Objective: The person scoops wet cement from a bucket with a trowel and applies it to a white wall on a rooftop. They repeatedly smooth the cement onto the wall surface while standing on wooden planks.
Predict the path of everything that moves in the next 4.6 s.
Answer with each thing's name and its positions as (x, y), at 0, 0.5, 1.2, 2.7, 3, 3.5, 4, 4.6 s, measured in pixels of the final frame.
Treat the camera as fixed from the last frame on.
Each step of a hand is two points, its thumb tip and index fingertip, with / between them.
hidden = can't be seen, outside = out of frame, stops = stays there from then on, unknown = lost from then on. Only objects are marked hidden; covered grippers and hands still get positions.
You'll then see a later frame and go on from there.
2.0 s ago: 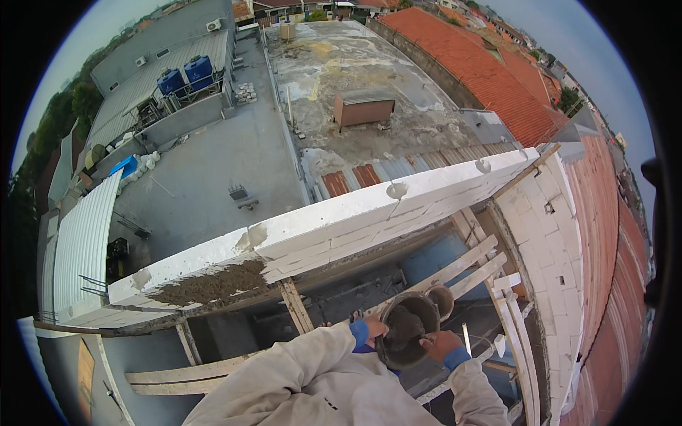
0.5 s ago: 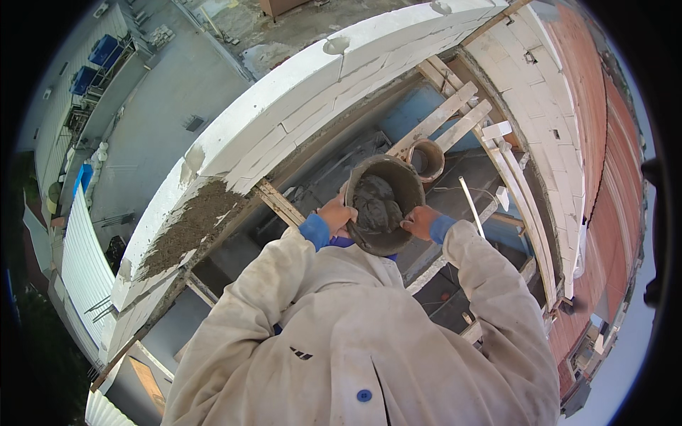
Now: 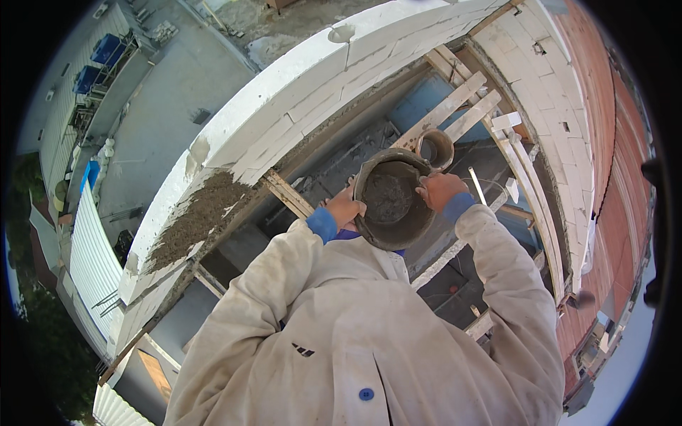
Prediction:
cement bucket: (393, 199) (390, 200) (400, 189) (378, 150) (376, 127) (373, 99) (328, 173) (367, 246)
trowel with wooden handle: (411, 183) (399, 185) (407, 193) (395, 146) (401, 122) (397, 109) (338, 167) (238, 162)
left hand: (361, 210)/(361, 184) (357, 212)/(359, 186) (373, 199)/(370, 174) (356, 167)/(345, 144) (362, 150)/(342, 128) (384, 135)/(354, 123) (365, 196)/(341, 201) (394, 248)/(382, 259)
right hand: (419, 190)/(428, 187) (413, 206)/(421, 203) (412, 206)/(422, 202) (409, 168)/(417, 158) (435, 135)/(434, 121) (411, 110)/(403, 100) (363, 152)/(353, 144) (255, 153)/(260, 145)

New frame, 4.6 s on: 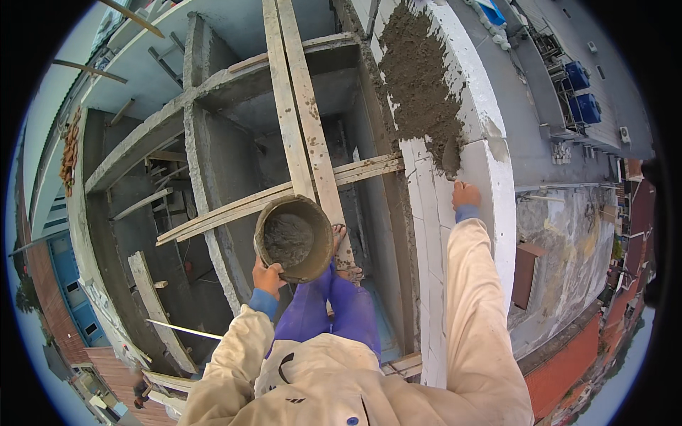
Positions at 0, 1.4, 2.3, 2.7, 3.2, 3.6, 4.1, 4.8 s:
cement bucket: (294, 239) (304, 234) (322, 194) (305, 227) (358, 211) (353, 210) (317, 247) (376, 218)
trowel with wooden handle: (452, 162) (437, 156) (335, 202) (415, 157) (379, 226) (355, 222) (423, 180) (382, 234)
left hand: (280, 269)/(271, 246) (297, 258)/(285, 242) (309, 219)/(302, 205) (295, 247)/(287, 233) (346, 240)/(341, 210) (331, 244)/(326, 223) (306, 270)/(296, 253) (345, 251)/(341, 221)
right hand: (450, 183)/(451, 191) (433, 177)/(438, 178) (355, 218)/(358, 209) (415, 176)/(421, 176) (387, 231)/(387, 221) (374, 243)/(378, 234) (421, 200)/(424, 202) (391, 252)/(396, 242)

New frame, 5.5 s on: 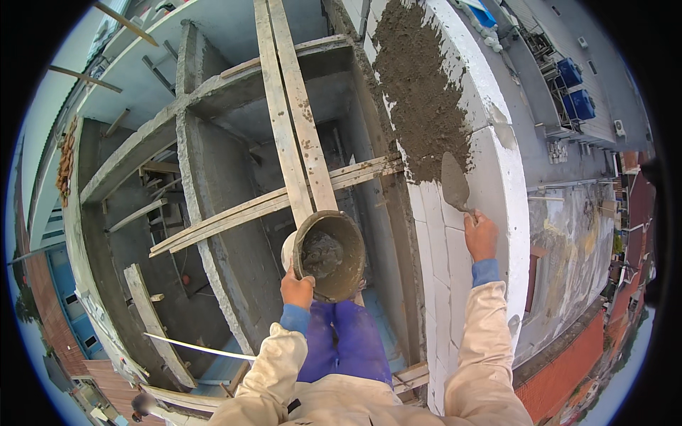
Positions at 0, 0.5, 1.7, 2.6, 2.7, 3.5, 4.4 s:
cement bucket: (325, 256) (400, 243) (397, 248) (305, 262) (306, 263) (382, 219) (328, 263)
trowel with wooden handle: (456, 187) (411, 259) (428, 248) (437, 206) (442, 209) (373, 235) (419, 251)
left hand: (309, 280)/(295, 255) (369, 284)/(368, 238) (373, 284)/(377, 242) (292, 287)/(284, 271) (294, 288)/(285, 273) (348, 257)/(346, 222) (314, 287)/(301, 266)
right hand: (464, 217)/(470, 214) (416, 271)/(420, 259) (432, 261)/(430, 252) (433, 232)/(437, 233) (444, 232)/(450, 231) (386, 254)/(391, 241) (425, 281)/(422, 279)

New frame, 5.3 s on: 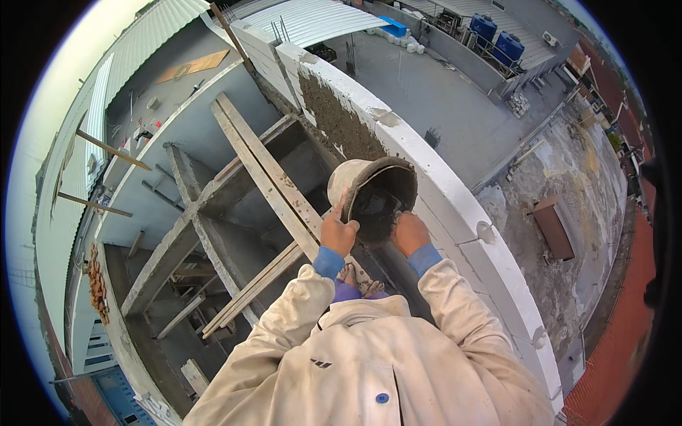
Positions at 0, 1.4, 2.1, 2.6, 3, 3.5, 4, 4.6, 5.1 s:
cement bucket: (373, 198) (316, 266) (368, 192) (347, 216) (313, 261) (355, 240) (344, 175) (324, 142) (338, 135)
trowel with wooden handle: (392, 214) (404, 203) (405, 208) (346, 229) (396, 241) (384, 241) (352, 189) (345, 168) (354, 151)
left hand: (354, 228)/(343, 191) (307, 288)/(298, 277) (351, 235)/(351, 193) (328, 247)/(324, 234) (309, 282)/(301, 275) (343, 262)/(336, 247) (317, 201)/(317, 183) (295, 177)/(291, 151) (312, 171)/(308, 148)
right hand: (395, 228)/(398, 220) (412, 213)/(415, 215) (404, 218)/(403, 210) (362, 245)/(365, 236) (387, 235)/(387, 239) (397, 253)/(399, 249) (359, 208)/(360, 197) (347, 182)/(347, 169) (356, 163)/(361, 157)

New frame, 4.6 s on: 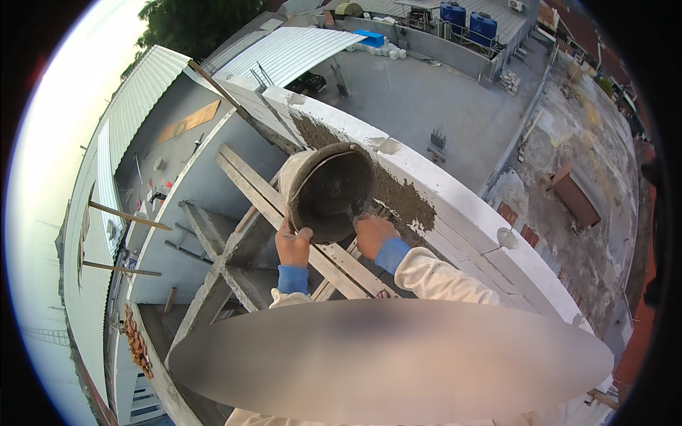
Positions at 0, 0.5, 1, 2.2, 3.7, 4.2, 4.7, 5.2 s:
cement bucket: (328, 193) (340, 184) (339, 195) (377, 229) (358, 242) (347, 227) (364, 235) (326, 325)
trowel with wooden handle: (355, 213) (360, 195) (367, 189) (379, 251) (370, 255) (368, 237) (364, 253) (387, 280)
left hand: (308, 233)/(299, 208) (323, 225)/(314, 203) (338, 235)/(313, 206) (365, 267)/(358, 249) (348, 266)/(345, 258) (336, 257)/(324, 239) (344, 260)/(341, 248) (324, 343)/(320, 342)
right hand: (359, 227)/(358, 213) (364, 207)/(368, 199) (378, 196)/(383, 190) (395, 260)/(404, 258) (383, 267)/(382, 257) (374, 241)/(379, 241) (376, 260)/(379, 256) (400, 279)/(403, 284)

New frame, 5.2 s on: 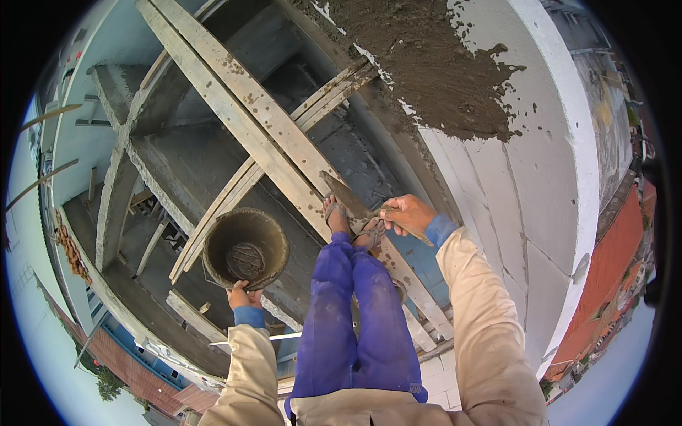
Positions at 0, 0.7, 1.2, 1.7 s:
cement bucket: (245, 250) (306, 245) (278, 271) (299, 284)
trowel with wooden handle: (357, 204) (438, 150) (445, 185) (455, 253)
left hand: (243, 282)/(237, 278) (295, 283)/(288, 273) (277, 301)/(273, 297) (307, 309)/(306, 310)
right hand: (381, 212)/(382, 217) (450, 177)/(459, 175) (424, 185)/(435, 183) (461, 284)/(470, 285)

